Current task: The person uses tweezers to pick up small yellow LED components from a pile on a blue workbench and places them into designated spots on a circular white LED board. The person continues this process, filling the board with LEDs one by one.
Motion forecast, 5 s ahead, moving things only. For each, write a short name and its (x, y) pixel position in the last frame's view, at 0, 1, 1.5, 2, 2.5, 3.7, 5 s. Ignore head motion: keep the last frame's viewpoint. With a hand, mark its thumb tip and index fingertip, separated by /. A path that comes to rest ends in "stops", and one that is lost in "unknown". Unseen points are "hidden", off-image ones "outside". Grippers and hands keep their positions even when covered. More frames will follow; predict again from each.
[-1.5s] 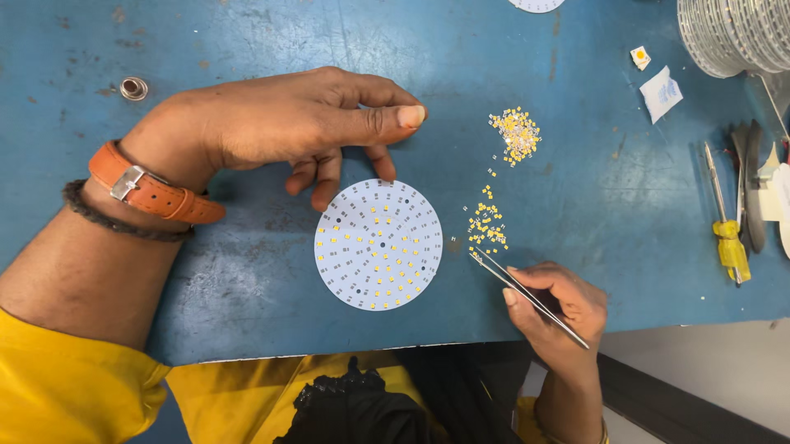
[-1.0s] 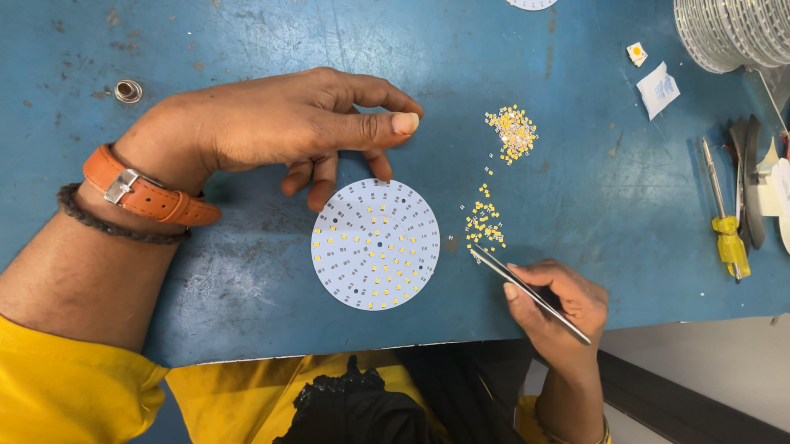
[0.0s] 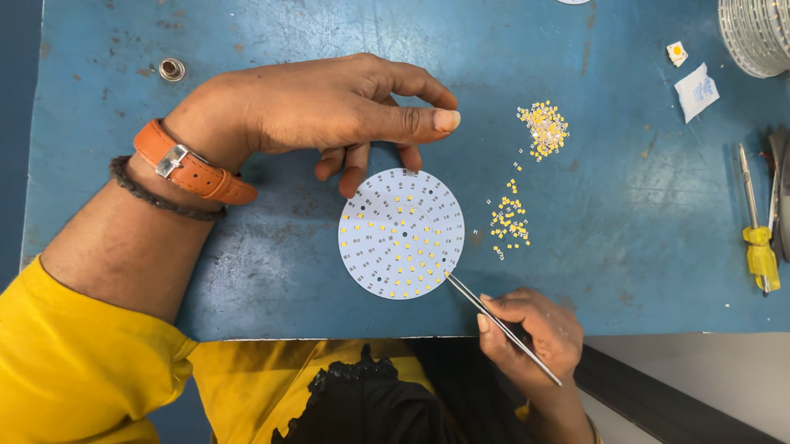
metal tweezers: (504, 329) (547, 302) (545, 304) (546, 303) (489, 346) (529, 301) (504, 316)
round white LED board: (401, 233) (399, 236) (392, 243) stops
tiny yellow LED chip: hidden (488, 249) (488, 249) (487, 252) (427, 292) hidden hidden
left hand: (446, 125)/(452, 105) (439, 132)/(449, 109) (449, 153)/(457, 126) (452, 152)/(461, 127) (463, 160)/(470, 139) (456, 162)/(455, 136) (457, 166)/(467, 138)
right hand: (481, 311)/(494, 306) (522, 289)/(534, 274) (519, 291)/(530, 275) (523, 293)/(532, 277) (465, 325)/(476, 316) (505, 287)/(517, 273) (477, 311)/(485, 291)

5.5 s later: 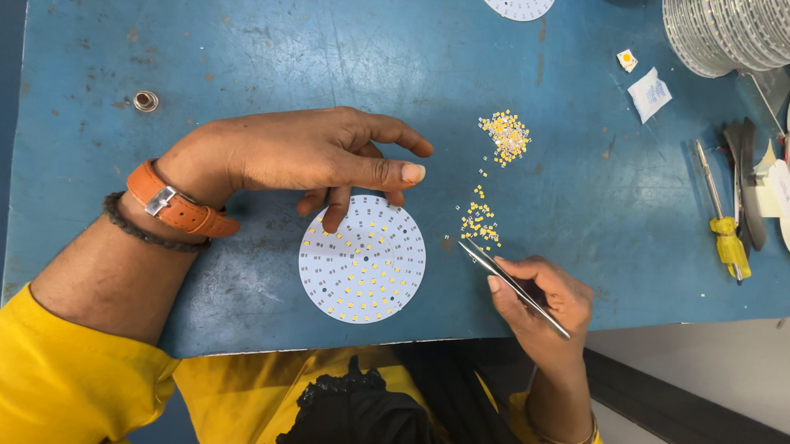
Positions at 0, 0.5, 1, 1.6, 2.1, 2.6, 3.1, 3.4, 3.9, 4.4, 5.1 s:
metal tweezers: (515, 289) (504, 307) (486, 316) (522, 281) (518, 285) (523, 294) (517, 286) (520, 287) (495, 318) (476, 342) (527, 307)
tiny yellow LED chip: hidden (437, 272) (418, 284) hidden hidden hidden hidden hidden hidden hidden hidden
tiny yellow LED chip: hidden hidden hidden hidden hidden (457, 246) (457, 246) (456, 248) (422, 289) (414, 295) hidden
right hand: (491, 277)/(502, 261) (481, 301)/(485, 285) (459, 315)/(464, 295) (499, 271)/(508, 255) (493, 277)/(502, 258) (496, 288)/(503, 269) (492, 283)/(501, 262) (495, 283)/(502, 266) (471, 316)/(473, 297) (451, 328)/(461, 316) (504, 291)/(515, 281)

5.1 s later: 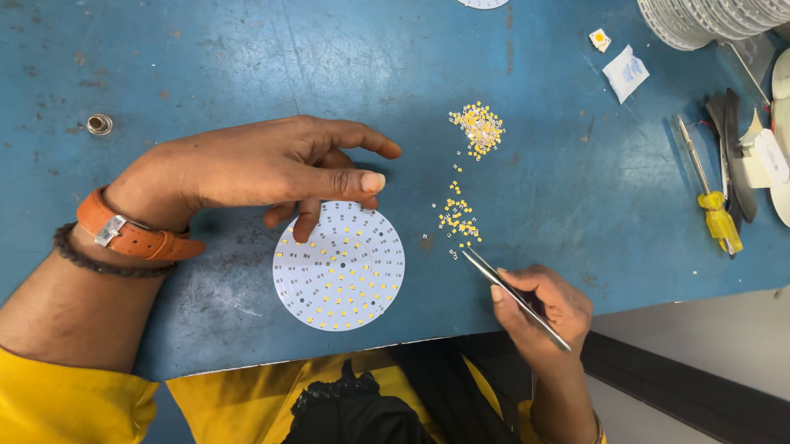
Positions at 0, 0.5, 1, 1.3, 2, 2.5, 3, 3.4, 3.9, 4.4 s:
metal tweezers: (517, 298) (511, 300) (501, 324) (446, 361) (525, 298) (509, 299) (509, 295) (514, 293) (478, 286) (461, 344)
tiny yellow LED chip: hidden hidden (446, 271) (395, 303) hidden hidden hidden hidden hidden hidden
tiny yellow LED chip: hidden hidden hidden hidden hidden hidden hidden (468, 239) (403, 268) (395, 301)
left hand: (386, 187)/(400, 148) (383, 189)/(396, 148) (382, 180)/(404, 146) (387, 179)/(400, 149) (367, 184)/(394, 147) (367, 183)/(394, 149) (367, 185)/(395, 150) (375, 187)/(392, 148) (390, 190)/(407, 149) (415, 217)/(439, 173)
right hand: (493, 284)/(504, 272) (488, 288)/(497, 272) (484, 302)/(489, 296) (424, 342)/(437, 336) (505, 281)/(514, 272) (485, 284)/(497, 270) (487, 281)/(501, 267) (497, 280)/(506, 268) (455, 291)/(455, 272) (433, 332)/(443, 318)

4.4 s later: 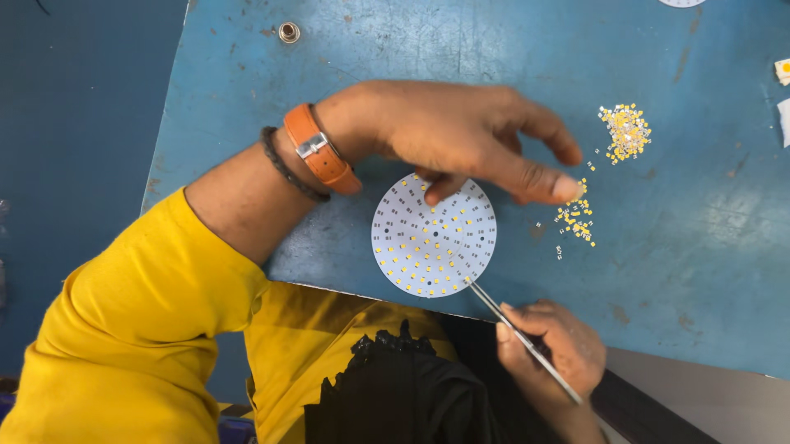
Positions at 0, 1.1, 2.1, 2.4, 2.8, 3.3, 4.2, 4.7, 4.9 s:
metal tweezers: (525, 342) (565, 330) (493, 278) (492, 279) (494, 282) (472, 282) (469, 277) (583, 302) (557, 321)
round white LED board: (433, 234) (435, 234) (430, 261) stops
left hand: (568, 197)/(571, 165) (513, 89)/(495, 109) (559, 119)/(526, 140) outside/(519, 51) (541, 14)/(521, 52) (534, 39)/(524, 63) (549, 49)/(530, 64) (536, 55)/(523, 56) (505, 60)/(506, 51)
right hand: (499, 321)/(513, 311) (540, 308)/(554, 295) (465, 262)/(483, 250) (465, 262)/(483, 248) (468, 261)/(484, 251) (453, 257)/(471, 251) (441, 263)/(456, 247) (558, 274)/(571, 267) (541, 302)/(554, 287)

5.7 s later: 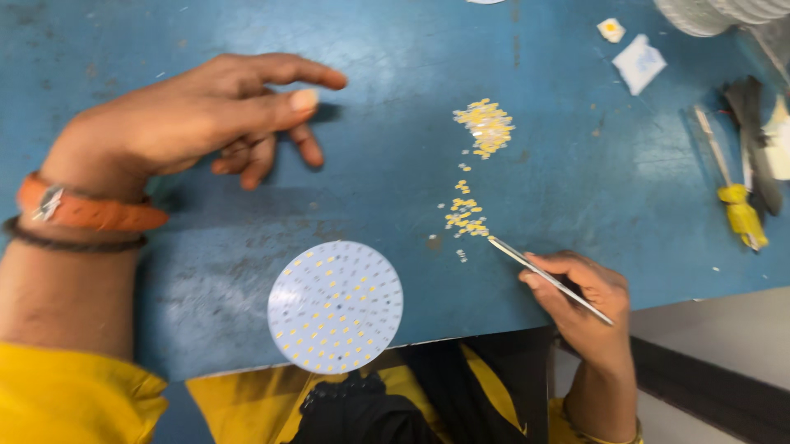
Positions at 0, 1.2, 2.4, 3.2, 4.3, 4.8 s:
metal tweezers: (551, 281) (549, 278) (457, 308) (510, 310) (432, 318) (403, 318)
tiny yellow LED chip: hidden hidden hidden hidden (361, 284) (341, 270)
left hand: (309, 98)/(340, 83) (325, 97)/(349, 80) (348, 92)/(359, 77) (336, 105)/(353, 85) (362, 92)/(372, 86) (373, 93)/(380, 85)
right hand: (533, 277)/(537, 258) (523, 262)/(529, 251) (432, 311)/(432, 289) (487, 303)/(490, 282) (409, 311)/(412, 294) (378, 305)/(384, 289)

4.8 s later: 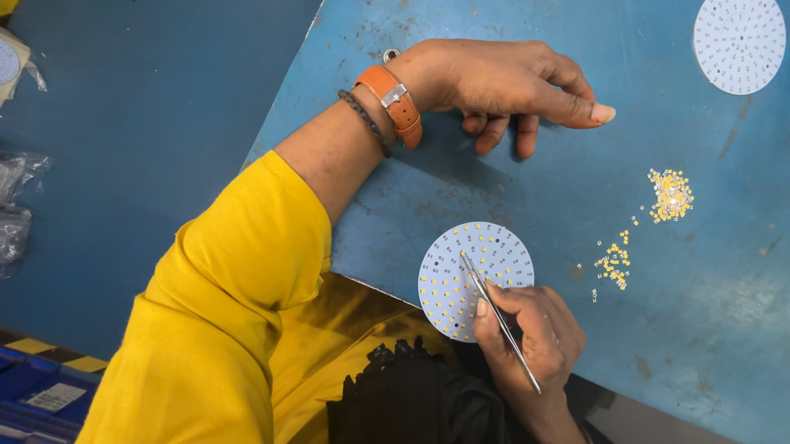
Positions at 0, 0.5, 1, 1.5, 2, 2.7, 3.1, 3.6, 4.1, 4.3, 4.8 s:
metal tweezers: (501, 323) (596, 326) (595, 334) (585, 309) (589, 310) (591, 309) (591, 313) (558, 351) (549, 352) (581, 350) (612, 329)
left hand: (604, 120)/(580, 116) (605, 120)/(579, 117) (592, 35)/(565, 97) (593, 59)/(564, 101) (594, 71)/(564, 102) (592, 84)/(554, 115) (598, 88)/(540, 126) (603, 88)/(550, 123) (610, 89)/(562, 118) (594, 92)/(539, 123) (572, 105)/(558, 103)
right hand: (481, 300)/(495, 289) (574, 297)/(586, 291) (592, 305)/(605, 300) (567, 288)/(580, 276) (571, 287)/(585, 276) (571, 288)/(585, 276) (570, 290)/(584, 276) (532, 333)/(541, 317) (519, 342)/(527, 322) (551, 333)/(563, 315) (594, 302)/(601, 298)

